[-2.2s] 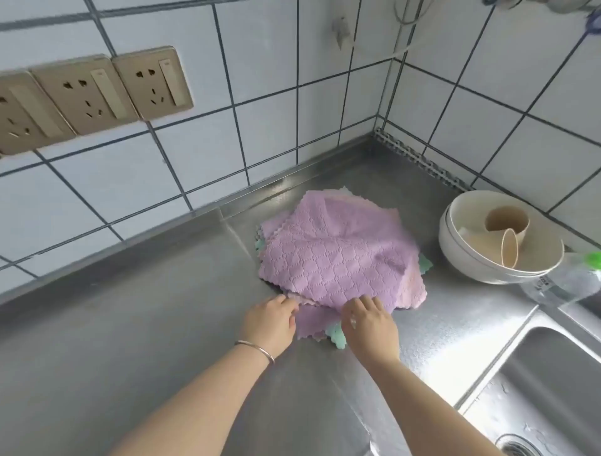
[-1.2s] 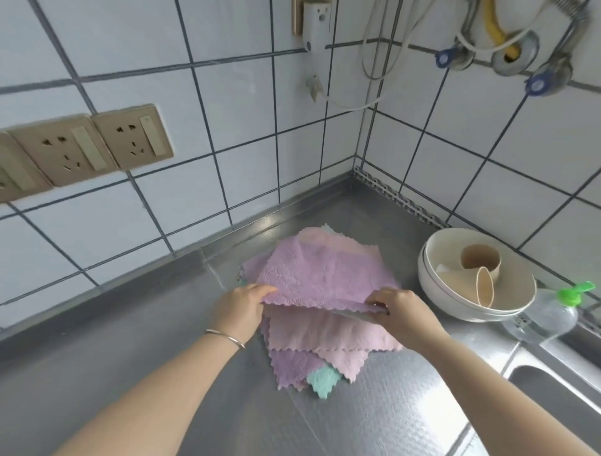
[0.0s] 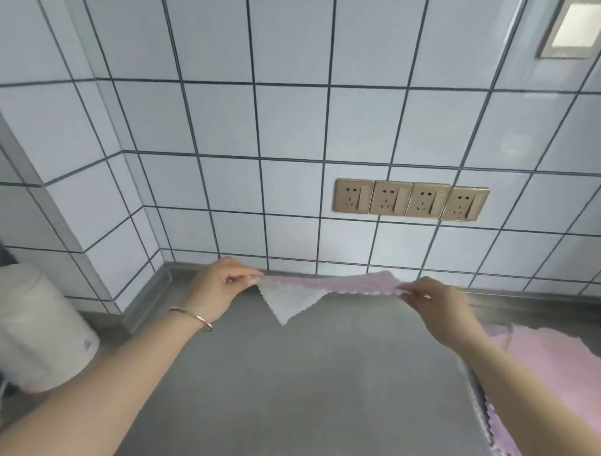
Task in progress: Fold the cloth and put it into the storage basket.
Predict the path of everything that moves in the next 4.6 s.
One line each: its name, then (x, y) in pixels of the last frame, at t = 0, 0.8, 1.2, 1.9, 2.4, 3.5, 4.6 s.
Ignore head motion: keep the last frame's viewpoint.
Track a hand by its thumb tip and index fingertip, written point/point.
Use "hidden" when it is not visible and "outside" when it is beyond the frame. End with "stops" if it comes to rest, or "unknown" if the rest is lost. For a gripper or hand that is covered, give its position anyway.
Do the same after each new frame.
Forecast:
purple cloth with grey underside: (324, 285) (326, 406) (325, 408) (326, 391) (324, 402) (325, 404) (326, 399)
left hand: (254, 280)/(266, 276) (252, 444)/(263, 446) (260, 352)/(264, 356) (283, 340)/(278, 329) (308, 368)/(298, 346) (299, 401)/(284, 388) (257, 432)/(269, 427)
right hand: (402, 291)/(393, 288) (383, 451)/outside (392, 377)/(386, 378) (373, 359)/(378, 353) (338, 359)/(349, 344) (371, 407)/(385, 398) (396, 440)/(385, 440)

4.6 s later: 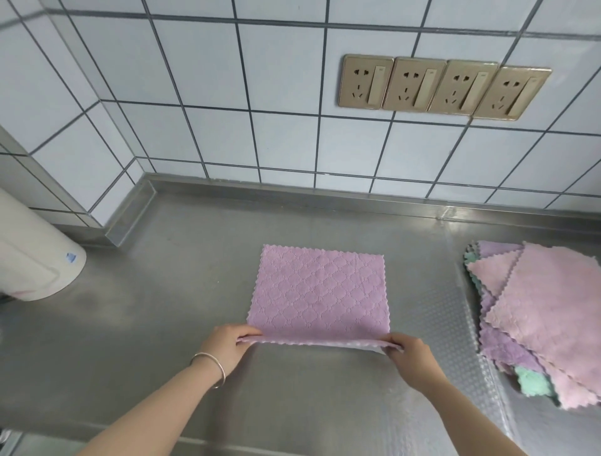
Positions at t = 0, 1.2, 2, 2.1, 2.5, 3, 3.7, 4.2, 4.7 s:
purple cloth with grey underside: (319, 310) (321, 308) (320, 305) (320, 303) (319, 304) (318, 300) (318, 305) (325, 309) (311, 302)
left hand: (250, 337)/(262, 333) (265, 285)/(264, 287) (266, 276)/(253, 272) (264, 280)/(253, 264) (267, 302)/(266, 279) (297, 311)/(296, 294) (291, 313)/(281, 293) (343, 328)/(341, 283) (356, 293)/(341, 270)
right hand: (385, 346)/(375, 347) (379, 294)/(379, 301) (379, 283)/(393, 285) (383, 290)/(397, 290) (393, 312)/(392, 311) (323, 317)/(326, 303) (357, 321)/(377, 306) (386, 320)/(397, 311) (361, 317)/(361, 314)

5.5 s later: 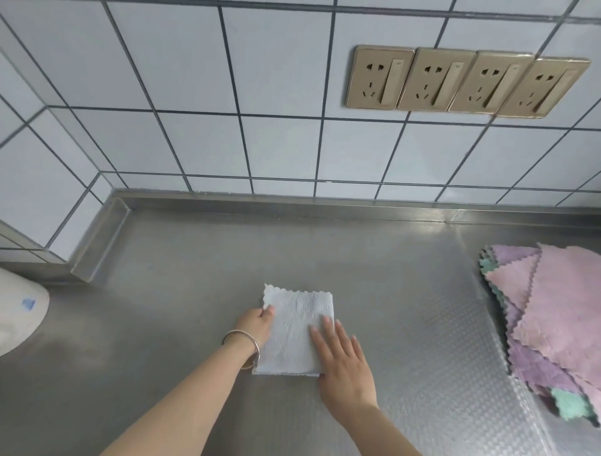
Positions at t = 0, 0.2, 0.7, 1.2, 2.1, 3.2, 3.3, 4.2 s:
purple cloth with grey underside: (296, 332) (296, 332) (294, 333) (294, 333) (297, 331) (312, 352) (319, 355) outside
left hand: (270, 304)/(272, 328) (272, 308)/(271, 322) (265, 324)/(268, 319) (278, 330)/(269, 300) (298, 334)/(291, 298) (275, 339)/(276, 371) (275, 339)/(273, 374) outside
right hand: (327, 396)/(314, 330) (326, 374)/(315, 330) (326, 370)/(315, 330) (308, 362)/(305, 329) (305, 334)/(312, 305) (348, 348)/(349, 366) (357, 352)/(357, 376) outside

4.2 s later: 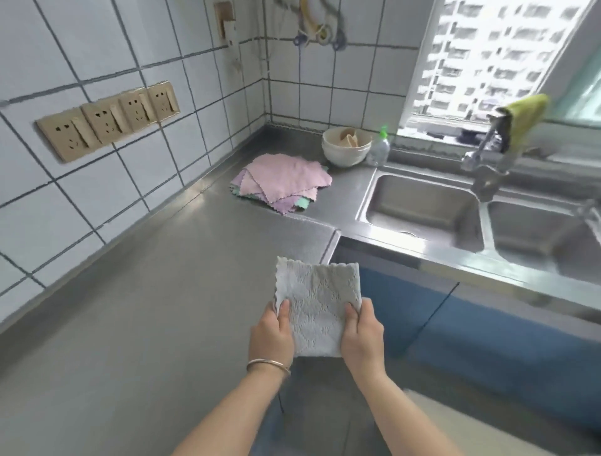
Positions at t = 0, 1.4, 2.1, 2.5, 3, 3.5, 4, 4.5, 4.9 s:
purple cloth with grey underside: (317, 307) hidden hidden hidden hidden hidden outside outside outside

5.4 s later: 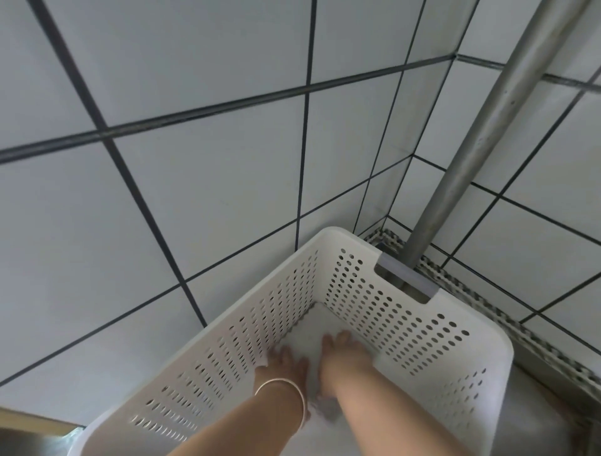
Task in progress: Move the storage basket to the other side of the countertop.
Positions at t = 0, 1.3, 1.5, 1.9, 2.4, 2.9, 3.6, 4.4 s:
white perforated storage basket: (300, 395) outside outside hidden hidden hidden hidden hidden
left hand: (304, 406)/(303, 349) outside outside unknown
right hand: (324, 373)/(333, 332) (482, 400)/(497, 396) outside unknown

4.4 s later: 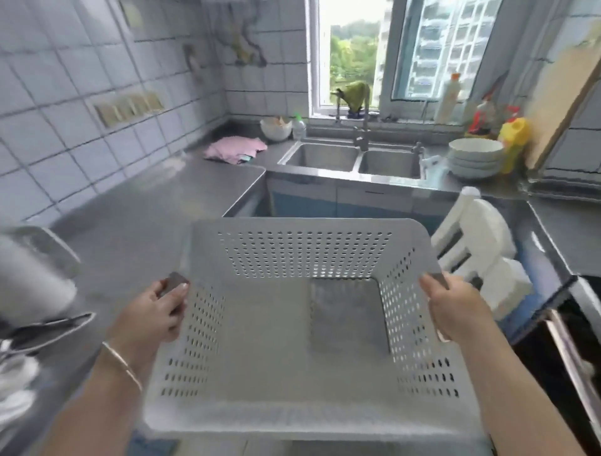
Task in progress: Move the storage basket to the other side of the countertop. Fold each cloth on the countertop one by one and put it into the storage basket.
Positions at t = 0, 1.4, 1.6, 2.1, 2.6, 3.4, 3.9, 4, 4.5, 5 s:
white perforated storage basket: (310, 331) (140, 196) (128, 192) (106, 189) (93, 194) (91, 190) (91, 190) (91, 190) (91, 190) hidden
left hand: (195, 280)/(204, 280) (66, 202)/(70, 208) (56, 198)/(60, 202) (36, 207)/(46, 209) (17, 211)/(29, 211) (79, 143)/(80, 148) (164, 133)/(164, 132) (175, 133)/(171, 126) (218, 139)/(214, 134) (233, 162)/(231, 154)
right hand: (419, 275)/(422, 300) (177, 162)/(183, 166) (164, 160)/(169, 161) (129, 159)/(134, 160) (113, 163)/(119, 165) (121, 126)/(123, 131) (183, 128)/(184, 132) (193, 128)/(191, 129) (233, 138)/(230, 135) (251, 156)/(248, 150)

